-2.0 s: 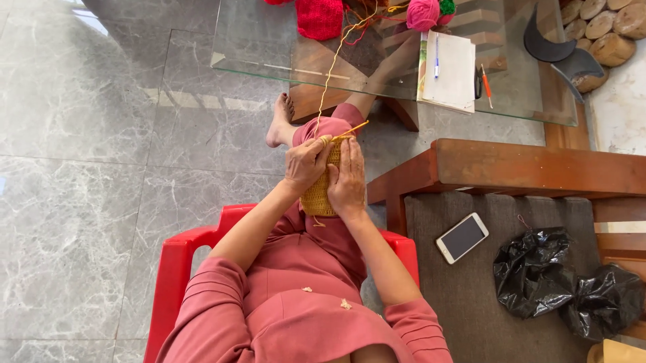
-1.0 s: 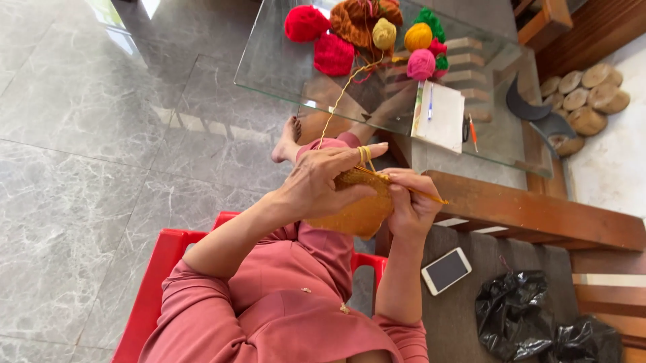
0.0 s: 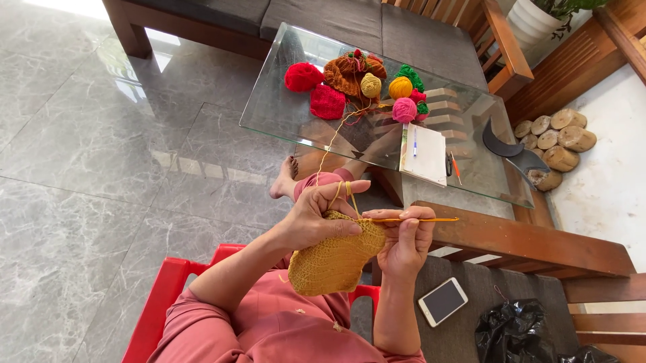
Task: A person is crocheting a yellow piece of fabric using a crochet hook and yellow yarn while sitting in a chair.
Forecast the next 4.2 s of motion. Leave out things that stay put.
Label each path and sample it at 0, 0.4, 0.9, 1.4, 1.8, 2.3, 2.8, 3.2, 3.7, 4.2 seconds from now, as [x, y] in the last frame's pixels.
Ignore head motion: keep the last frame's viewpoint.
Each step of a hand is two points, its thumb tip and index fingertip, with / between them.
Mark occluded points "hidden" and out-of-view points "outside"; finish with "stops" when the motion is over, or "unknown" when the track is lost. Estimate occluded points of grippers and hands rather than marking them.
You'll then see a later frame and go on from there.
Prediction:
yellow crocheted fabric: [333, 257] [334, 266] [338, 248] [336, 259] [331, 263] [324, 266] [335, 264] [332, 257] [329, 261] [313, 273]
orange crochet hook: [409, 220] [387, 239] [411, 238] [378, 248] [408, 247] [414, 247] [399, 246] [373, 241] [410, 260] [408, 253]
left hand: [361, 231]/[366, 183] [366, 237]/[368, 187] [326, 200]/[335, 207] [365, 234]/[348, 166] [354, 237]/[352, 170] [351, 240]/[364, 189] [362, 244]/[361, 182] [364, 234]/[360, 177] [355, 235]/[359, 175] [344, 246]/[369, 209]
right hand: [415, 223]/[404, 221] [378, 233]/[380, 233] [403, 235]/[401, 233] [370, 244]/[373, 246] [407, 250]/[403, 244] [415, 249]/[411, 245] [394, 247]/[396, 244] [364, 236]/[367, 239] [396, 255]/[397, 249] [411, 254]/[411, 250]

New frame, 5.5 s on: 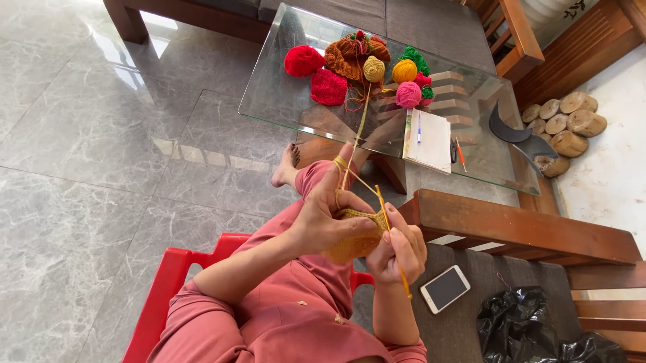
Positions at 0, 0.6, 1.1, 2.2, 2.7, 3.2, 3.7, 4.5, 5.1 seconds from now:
yellow crocheted fabric: [355, 240] [334, 243] [331, 242] [331, 239] [346, 240] [344, 238] [330, 259] [352, 234] [345, 230]
orange crochet hook: [394, 241] [415, 217] [419, 232] [416, 250] [383, 230] [415, 235] [419, 238] [400, 212] [385, 227]
left hand: [371, 230]/[352, 156] [361, 236]/[365, 165] [356, 225]/[362, 166] [357, 222]/[361, 162] [366, 218]/[363, 162] [361, 223]/[359, 157] [354, 225]/[372, 182] [333, 213]/[354, 171] [367, 229]/[365, 163]
right hand: [389, 236]/[393, 236] [421, 221]/[414, 220] [413, 231]/[410, 232] [413, 245]/[415, 246] [376, 230]/[386, 232] [404, 230]/[406, 231] [418, 237]/[418, 236] [400, 215]/[399, 213] [377, 227]/[382, 230]

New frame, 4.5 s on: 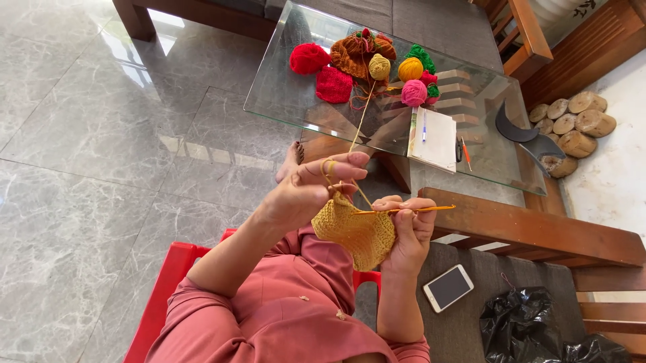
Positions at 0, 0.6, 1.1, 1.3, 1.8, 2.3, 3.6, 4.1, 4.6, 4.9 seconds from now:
yellow crocheted fabric: [356, 231] [349, 227] [325, 242] [323, 248] [341, 234] [367, 248] [339, 243] [335, 243] [353, 226] [343, 248]
orange crochet hook: [405, 210] [389, 224] [420, 238] [423, 239] [395, 213] [429, 211] [419, 221] [425, 228] [397, 256] [387, 239]
left hand: [338, 209]/[359, 168] [371, 226]/[370, 160] [354, 224]/[372, 175] [355, 232]/[377, 184] [369, 220]/[374, 174] [353, 208]/[331, 206] [369, 228]/[378, 173] [361, 224]/[373, 179] [367, 215]/[366, 168] [369, 228]/[376, 176]
right hand: [405, 212]/[404, 211] [382, 224]/[386, 227] [414, 236]/[418, 237] [416, 237]/[420, 236] [401, 214]/[408, 213] [429, 211]/[433, 212] [426, 225]/[428, 222] [425, 226]/[430, 226] [384, 241]/[394, 244] [379, 239]/[389, 244]

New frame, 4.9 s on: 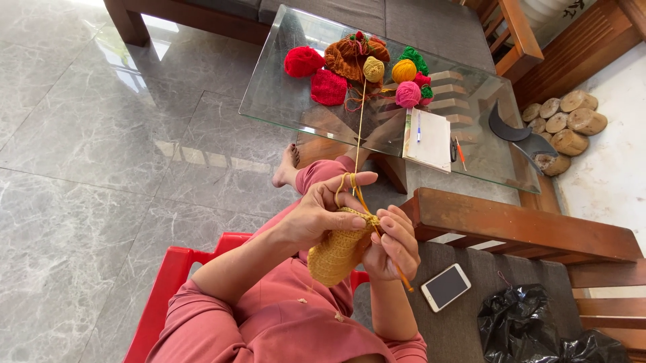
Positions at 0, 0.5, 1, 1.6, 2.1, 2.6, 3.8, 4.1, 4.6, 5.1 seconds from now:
yellow crocheted fabric: [340, 248] [335, 241] [343, 241] [344, 251] [338, 245] [332, 246] [330, 239] [319, 259] [333, 248] [333, 247]
orange crochet hook: [384, 238] [418, 233] [415, 219] [403, 237] [397, 228] [422, 240] [409, 234] [410, 234] [414, 239] [411, 240]
left hand: [366, 227]/[372, 175] [357, 214]/[363, 180] [352, 210]/[336, 211] [374, 229]/[365, 155] [366, 229]/[365, 160] [360, 223]/[372, 179] [355, 214]/[362, 169] [349, 225]/[369, 189] [352, 222]/[368, 180] [366, 226]/[370, 174]
right hand: [376, 238]/[386, 243] [417, 234]/[421, 235] [414, 220]/[421, 221] [394, 233]/[406, 237] [392, 231]/[398, 231] [420, 241]/[423, 240] [402, 233]/[407, 233] [409, 234]/[414, 233] [411, 239]/[417, 240] [404, 238]/[413, 241]

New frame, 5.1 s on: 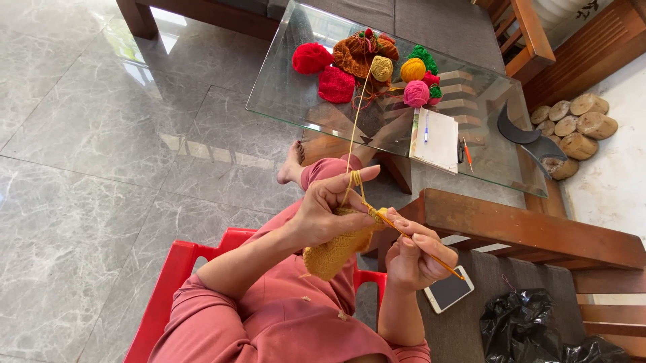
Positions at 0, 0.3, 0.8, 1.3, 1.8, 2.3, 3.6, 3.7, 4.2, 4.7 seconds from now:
yellow crocheted fabric: [338, 247] [341, 253] [327, 264] [347, 227] [390, 305] [361, 253] [336, 238] [338, 238] [340, 241] [335, 234]
orange crochet hook: [417, 243] [424, 246] [425, 243] [404, 217] [423, 266] [417, 217] [424, 222] [425, 226] [385, 234] [418, 241]
left hand: [372, 227]/[377, 175] [368, 226]/[376, 178] [352, 226]/[375, 198] [387, 223]/[386, 190] [357, 221]/[349, 222] [369, 242]/[361, 149] [362, 225]/[364, 159] [363, 222]/[365, 159] [365, 221]/[357, 155] [357, 215]/[358, 158]
right hand: [410, 240]/[419, 244] [416, 241]/[424, 244] [425, 246]/[433, 245] [402, 217]/[407, 219] [419, 269]/[422, 264] [415, 219]/[422, 220] [425, 224]/[426, 219] [421, 228]/[424, 225] [377, 233]/[384, 238] [420, 244]/[423, 241]

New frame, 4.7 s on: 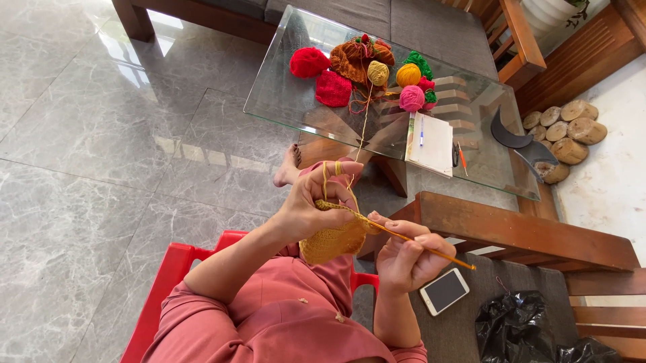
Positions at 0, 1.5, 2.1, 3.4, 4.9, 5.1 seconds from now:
yellow crocheted fabric: [334, 236] [341, 254] [353, 233] [349, 250] [362, 214] [368, 219]
orange crochet hook: [417, 243] [416, 235] [401, 242] [421, 260] [397, 198] [399, 191]
left hand: [357, 218]/[358, 161] [355, 228]/[369, 174] [368, 225]/[365, 164] [360, 230]/[374, 182] [356, 194]/[359, 193] [361, 186]/[363, 188]
right hand: [419, 246]/[422, 244] [420, 238]/[422, 236] [392, 241]/[398, 240] [412, 252]/[423, 258] [393, 208]/[399, 207] [402, 203]/[412, 202]

